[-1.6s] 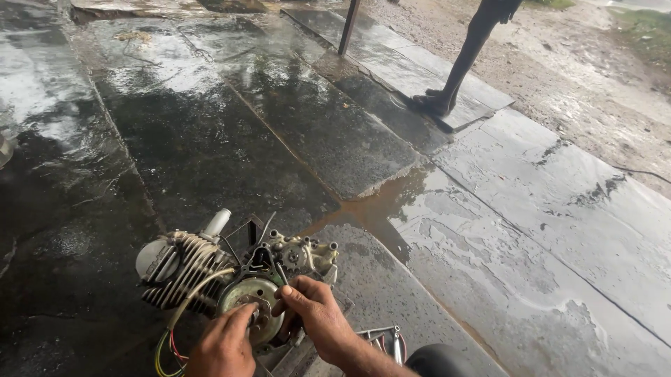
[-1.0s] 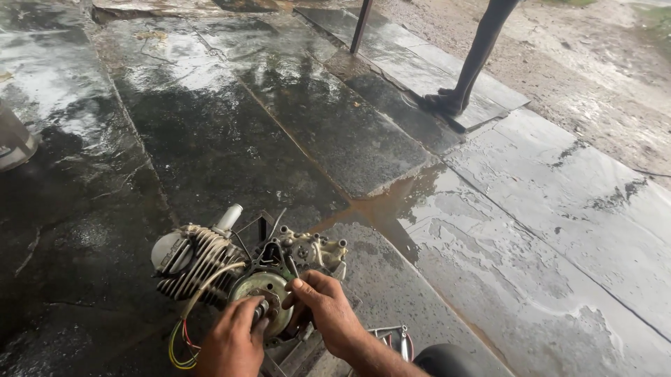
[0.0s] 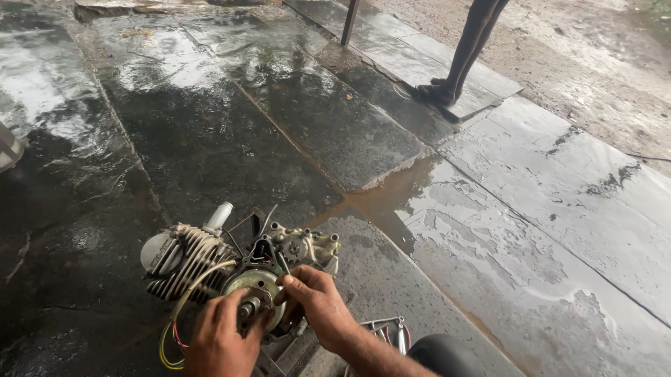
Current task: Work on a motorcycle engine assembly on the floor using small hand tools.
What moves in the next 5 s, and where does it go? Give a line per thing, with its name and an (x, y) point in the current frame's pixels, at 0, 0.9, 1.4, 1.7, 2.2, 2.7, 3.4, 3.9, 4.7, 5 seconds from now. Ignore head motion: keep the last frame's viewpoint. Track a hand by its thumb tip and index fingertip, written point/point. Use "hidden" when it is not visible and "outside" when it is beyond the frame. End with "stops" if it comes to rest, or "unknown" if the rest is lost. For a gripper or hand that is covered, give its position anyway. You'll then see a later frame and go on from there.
steel flywheel puller bolt: (248, 308) (250, 305) (241, 309) (234, 309) (245, 305) stops
left hand: (265, 319)/(243, 288) (253, 327)/(245, 283) (242, 320)/(223, 288) (233, 309)/(234, 289) (246, 318)/(242, 284) (259, 322)/(236, 284) (253, 321)/(248, 295) (254, 318)/(250, 297) (250, 324)/(249, 287) (255, 317)/(240, 296)

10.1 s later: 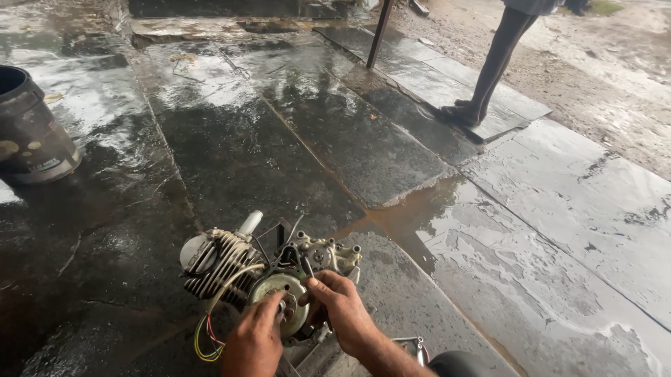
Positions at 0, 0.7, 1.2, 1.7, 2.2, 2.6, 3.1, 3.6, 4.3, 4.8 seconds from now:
steel flywheel puller bolt: (281, 307) (280, 307) (287, 303) (279, 304) (274, 311) (267, 309) (260, 307) hidden hidden hidden
left hand: (278, 319)/(281, 288) (286, 311)/(270, 300) (279, 315)/(284, 288) (289, 313)/(281, 288) (291, 316)/(264, 284) (268, 320)/(286, 302) (244, 311)/(248, 301) (278, 323)/(254, 295) (267, 323)/(256, 303) (268, 318)/(255, 300)
right hand: (313, 279)/(304, 287) (314, 281)/(306, 289) (318, 279)/(309, 282) (305, 287)/(299, 284) (303, 296)/(298, 287) (269, 354)/(267, 340) (285, 296)/(265, 283) (252, 328)/(245, 318) (251, 307)/(254, 309) (253, 292)/(260, 300)

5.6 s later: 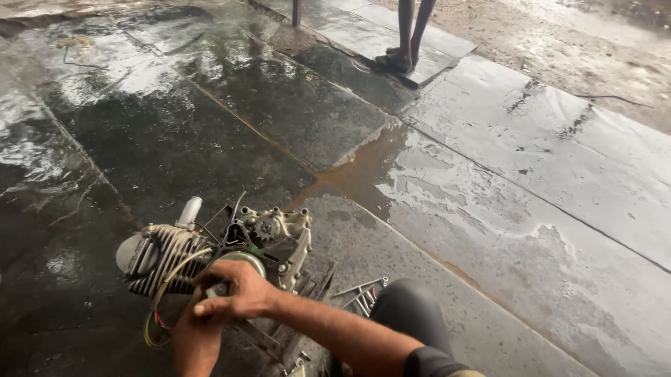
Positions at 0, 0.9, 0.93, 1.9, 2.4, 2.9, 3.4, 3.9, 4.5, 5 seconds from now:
thin metal rod tool: hidden hidden hidden (216, 341) (237, 323) (276, 246) (280, 266) (276, 272) (273, 282) (261, 265)
steel flywheel puller bolt: (219, 290) hidden hidden (231, 271) (231, 271) (232, 283) stops
left hand: (226, 303)/(210, 286) (240, 297)/(222, 287) (240, 296)/(222, 287) (191, 287)/(188, 278) (209, 298)/(223, 285) (239, 291)/(231, 268) (242, 292)/(221, 287) (243, 291)/(228, 273) stops
right hand: (198, 309)/(203, 290) (192, 292)/(213, 296) (192, 293)/(208, 296) (249, 299)/(258, 306) (245, 345)/(243, 328) (295, 258)/(297, 256) (306, 266)/(302, 267) (309, 271)/(304, 272) (310, 272)/(296, 276) (283, 256)/(278, 253)

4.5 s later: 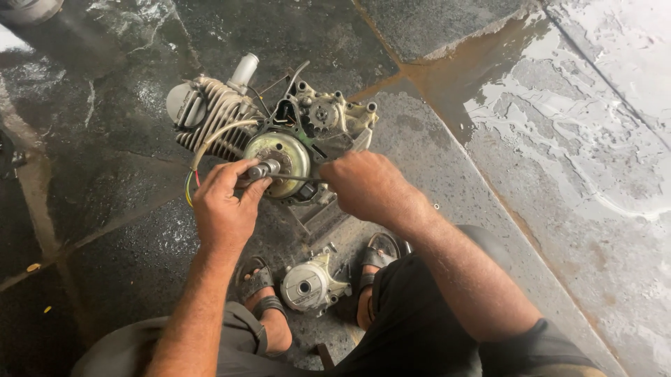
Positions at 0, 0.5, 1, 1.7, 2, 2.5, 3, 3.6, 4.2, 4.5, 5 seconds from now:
thin metal rod tool: (304, 179) (295, 158) (283, 150) (264, 201) (250, 251) (278, 231) (320, 184) (320, 184) (322, 167) stops
left hand: (267, 180)/(254, 160) (268, 181)/(255, 159) (267, 180)/(255, 161) (254, 182)/(260, 150) (267, 177)/(247, 169) (264, 182)/(257, 157) (269, 184)/(263, 150) (267, 187)/(271, 160) (263, 184)/(266, 160) (273, 188)/(260, 152) (269, 188)/(270, 154)
right hand: (346, 182)/(330, 180) (321, 155)/(316, 149) (305, 148)/(300, 131) (265, 237)/(266, 235) (264, 272)/(266, 267) (297, 245)/(298, 238) (344, 198)/(343, 198) (346, 197)/(345, 196) (353, 183)/(350, 183) stops

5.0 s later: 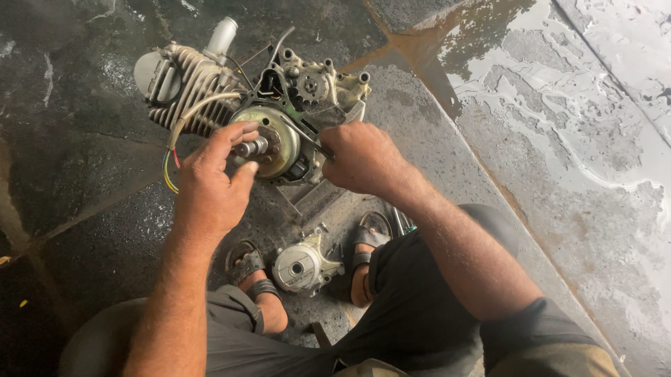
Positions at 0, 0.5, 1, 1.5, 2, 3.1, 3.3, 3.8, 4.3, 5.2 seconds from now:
thin metal rod tool: (312, 145) (293, 155) (291, 155) (324, 110) (364, 57) (355, 87) (365, 93) (352, 94) (370, 54) (335, 81)
left hand: (252, 162)/(251, 124) (245, 163)/(254, 123) (252, 157)/(237, 136) (251, 152)/(245, 134) (262, 152)/(244, 135) (244, 164)/(220, 126) (235, 166)/(201, 128) (237, 163)/(190, 123) (242, 164)/(192, 123) (248, 166)/(199, 125)
right hand: (340, 160)/(335, 157) (326, 172)/(318, 168) (318, 170)/(311, 164) (321, 144)/(311, 135) (358, 91)/(356, 83) (347, 95)/(345, 90) (358, 92)/(352, 91) (359, 108)/(343, 99) (357, 61)/(356, 60) (332, 91)/(326, 75)

